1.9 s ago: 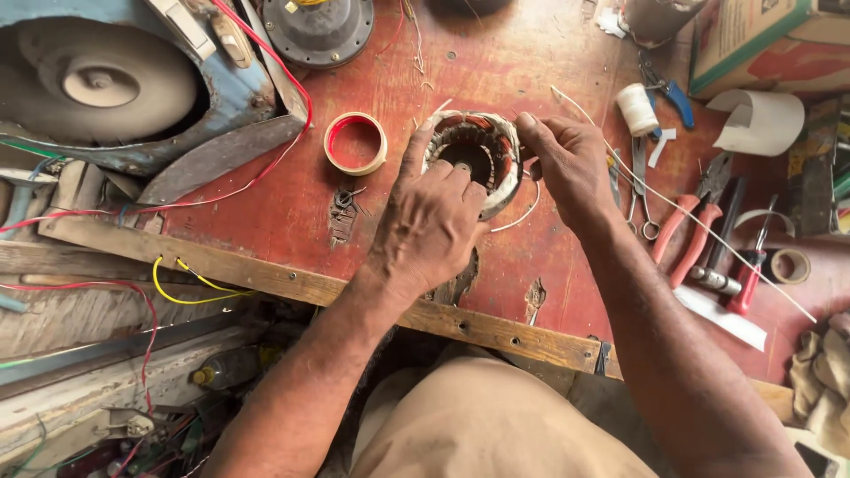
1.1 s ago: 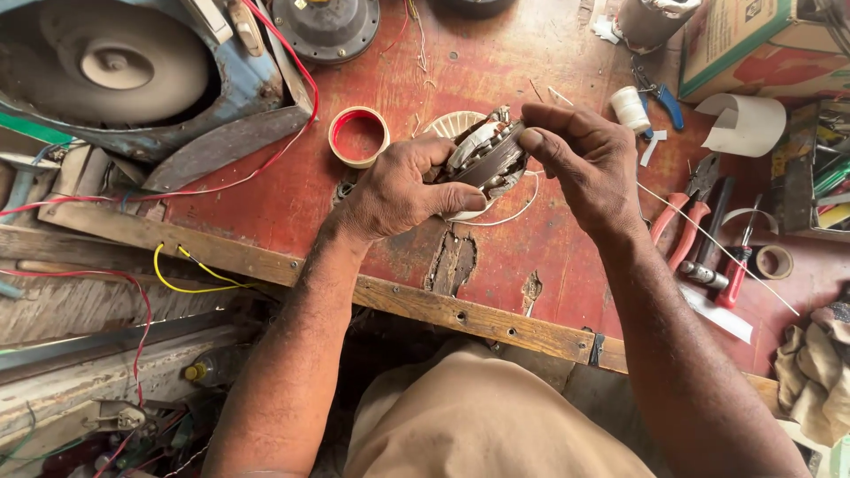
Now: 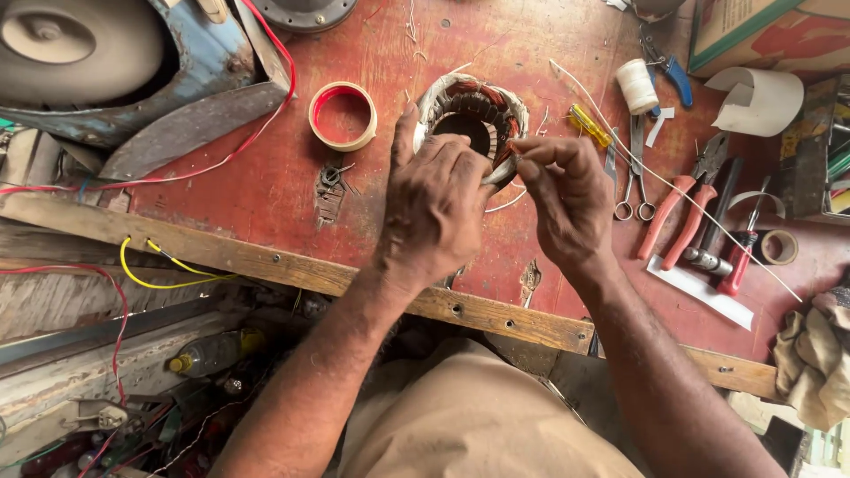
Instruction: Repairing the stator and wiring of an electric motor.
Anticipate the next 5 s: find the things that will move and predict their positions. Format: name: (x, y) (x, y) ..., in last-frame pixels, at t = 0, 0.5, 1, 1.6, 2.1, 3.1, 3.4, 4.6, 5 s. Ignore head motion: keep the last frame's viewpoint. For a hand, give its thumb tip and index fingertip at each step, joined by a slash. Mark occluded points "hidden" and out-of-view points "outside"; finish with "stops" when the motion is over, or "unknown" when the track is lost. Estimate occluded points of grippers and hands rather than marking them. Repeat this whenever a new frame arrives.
motor stator with copper windings: (471, 133) (468, 134) (477, 127) (474, 140) (467, 142) (466, 169) (451, 153) (461, 149) (455, 161)
white binding string: (514, 198) (512, 201) (521, 197) (513, 196) (496, 203) (497, 229) (491, 211) (483, 220) (486, 231)
left hand: (496, 182)/(488, 167) (496, 181)/(484, 167) (507, 182)/(495, 157) (473, 150)/(493, 120) (477, 153)/(493, 138) (495, 147)/(485, 105) (474, 147)/(477, 122) (466, 175)/(485, 150) (465, 169)/(471, 142)
right hand: (524, 169)/(528, 162) (538, 161)/(542, 160) (561, 171)/(561, 174) (514, 200)/(516, 212) (493, 198)/(496, 201) (521, 203)/(512, 189) (524, 216)/(522, 219) (491, 203)/(510, 200) (497, 198)/(514, 190)

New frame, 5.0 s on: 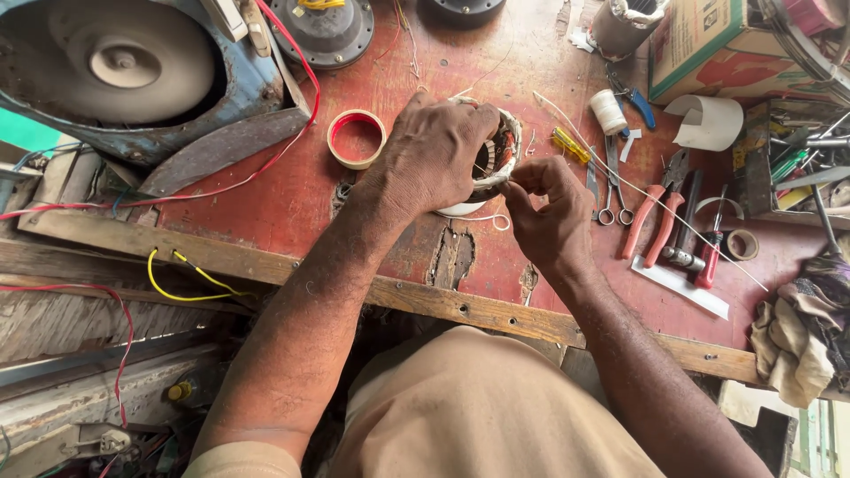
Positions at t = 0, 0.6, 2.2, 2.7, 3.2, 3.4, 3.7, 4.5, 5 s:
motor stator with copper windings: (471, 149) (466, 156) (459, 155) (465, 163) (458, 165) (463, 166) (463, 166) (467, 160) (468, 159)
white binding string: (494, 216) (489, 219) (671, 99) (488, 178) (494, 205) (499, 189) (544, 162) (514, 180) (505, 196)
left hand: (480, 155)/(486, 131) (482, 122)/(494, 102) (482, 153)/(472, 155) (490, 148)/(474, 151) (481, 142)/(465, 150) (491, 124)/(476, 136) (538, 175)/(520, 169) (504, 179)/(496, 170) (504, 187)/(505, 189)
right hand: (505, 184)/(520, 177) (496, 163)/(494, 138) outside (449, 232)/(480, 213) (513, 226)/(507, 231) (502, 207)/(502, 196) (509, 183)/(509, 191) (507, 210)/(515, 219) (522, 186)/(527, 200)

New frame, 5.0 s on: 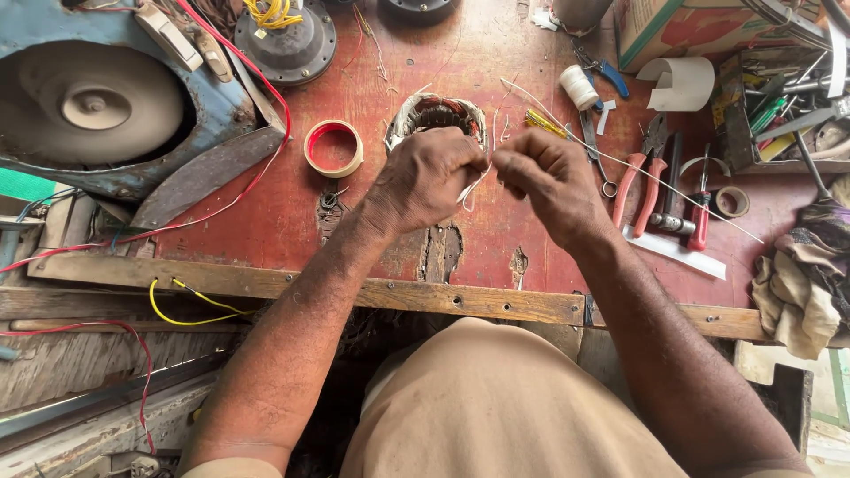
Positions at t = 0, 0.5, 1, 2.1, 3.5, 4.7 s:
motor stator with copper windings: (437, 145) (439, 144) (440, 146) (437, 146) (448, 141) (459, 123)
white binding string: (479, 177) (477, 169) (472, 189) (476, 169) (475, 173) (511, 120)
left hand: (477, 167)/(478, 170) (478, 165)/(473, 153) (468, 157)/(468, 146) (477, 169)/(467, 161) (461, 161)/(449, 164) (494, 153)/(476, 153)
right hand: (495, 164)/(503, 177) (475, 193)/(485, 163) (473, 198)/(485, 195) (474, 182)/(486, 168) (493, 183)/(488, 179) (539, 122)/(532, 145)

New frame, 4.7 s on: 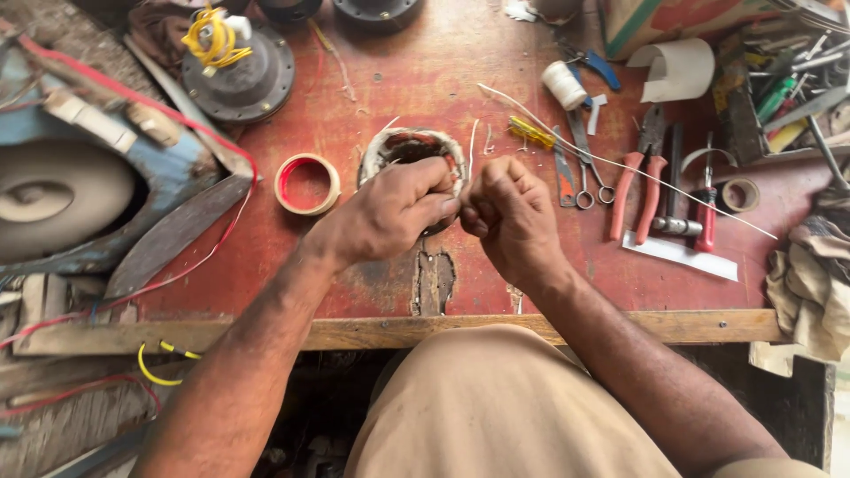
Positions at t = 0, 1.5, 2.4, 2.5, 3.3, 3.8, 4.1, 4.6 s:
motor stator with copper windings: (413, 178) (395, 182) (403, 189) (404, 193) (402, 197) (402, 196) (393, 201) (381, 207)
white binding string: (470, 166) (444, 205) (439, 212) (443, 210) (439, 226) (436, 219) (440, 214) (449, 230)
left hand: (455, 206)/(436, 207) (448, 222)/(428, 208) (435, 218)/(427, 212) (434, 214)/(432, 205) (406, 209)/(422, 201) (435, 181)/(439, 184) (447, 186)/(445, 187) (441, 234)/(434, 239)
right hand: (501, 163)/(498, 186) (458, 221)/(470, 230) (451, 220)/(474, 216) (465, 192)/(475, 189) (451, 232)/(466, 223) (439, 232)/(446, 226) (445, 232)/(450, 227) (456, 229)/(461, 224)

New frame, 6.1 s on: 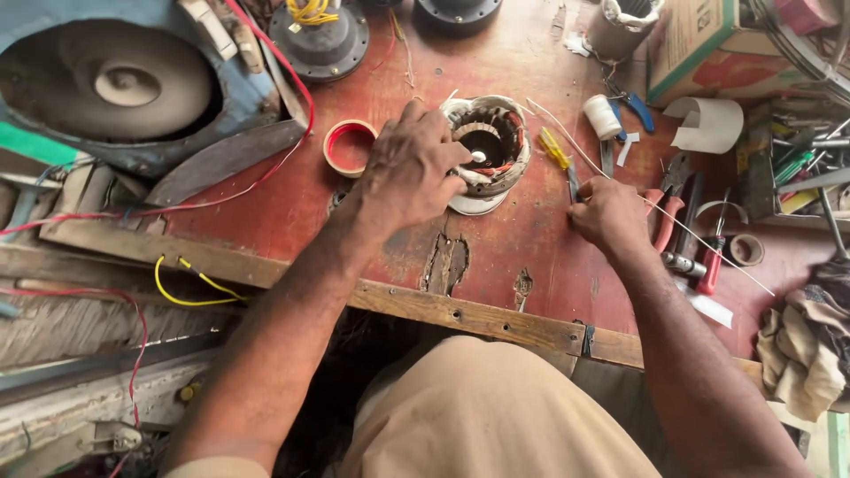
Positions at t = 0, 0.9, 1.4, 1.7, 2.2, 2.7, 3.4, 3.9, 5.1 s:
motor stator with copper windings: (483, 143) (471, 148) (462, 155) (462, 148) (464, 143) (484, 146) stops
white binding string: (458, 170) (446, 181) (437, 182) (443, 175) (455, 172) (453, 172) (440, 175) (445, 175) (485, 192)
hacksaw blade knife: (574, 190) (517, 162) (518, 165) (511, 165) (492, 170) (470, 180) (438, 168) (461, 171) (571, 227)
left hand: (461, 190)/(462, 156) (440, 176)/(429, 179) (458, 188)/(434, 165) (464, 175)/(429, 165) (455, 173)/(446, 169) (449, 174)/(450, 176) (451, 178)/(456, 185) (444, 176)/(447, 180) (365, 159)/(363, 163)
right hand: (565, 202)/(582, 189) (540, 190)/(539, 178) (535, 193)/(536, 182) (531, 190)/(529, 180) (515, 193)/(512, 180) (493, 202)/(489, 184) (466, 195)/(457, 182) (480, 203)/(474, 195) (605, 204)/(603, 205)

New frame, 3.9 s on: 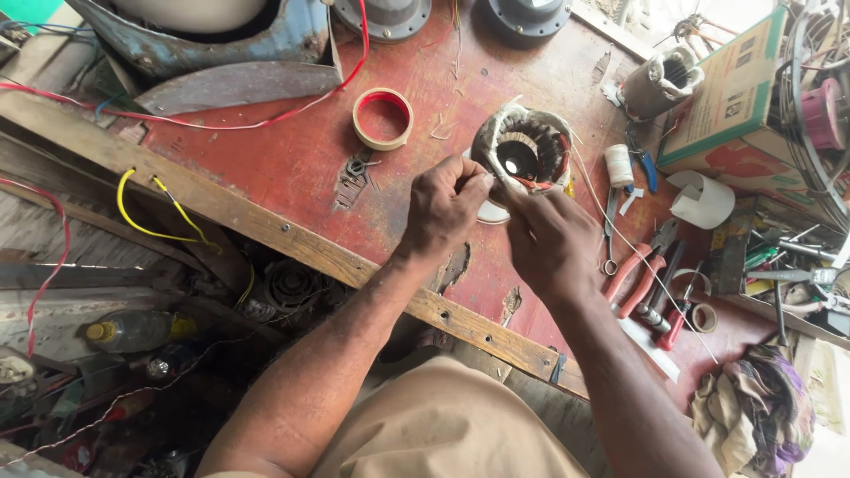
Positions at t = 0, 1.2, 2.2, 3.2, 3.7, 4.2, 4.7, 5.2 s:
motor stator with copper windings: (522, 153) (522, 153) (522, 153) (522, 153) (525, 179) (528, 178) stops
white binding string: (491, 175) (526, 198) (533, 250) stops
hacksaw blade knife: (502, 177) (565, 263) stops
left hand: (487, 176)/(485, 181) (409, 134)/(406, 137) (515, 185)/(514, 171) (523, 86)/(518, 95) (533, 120)/(526, 128) (511, 209)/(513, 197) (511, 221)/(501, 214) (537, 221)/(529, 202)
right hand: (512, 213)/(511, 203) (605, 249)/(602, 249) (543, 203)/(554, 184) (544, 233)/(546, 224) (533, 235)/(521, 237) (519, 222)/(527, 200) (524, 220)/(530, 207) (586, 179)/(571, 172)

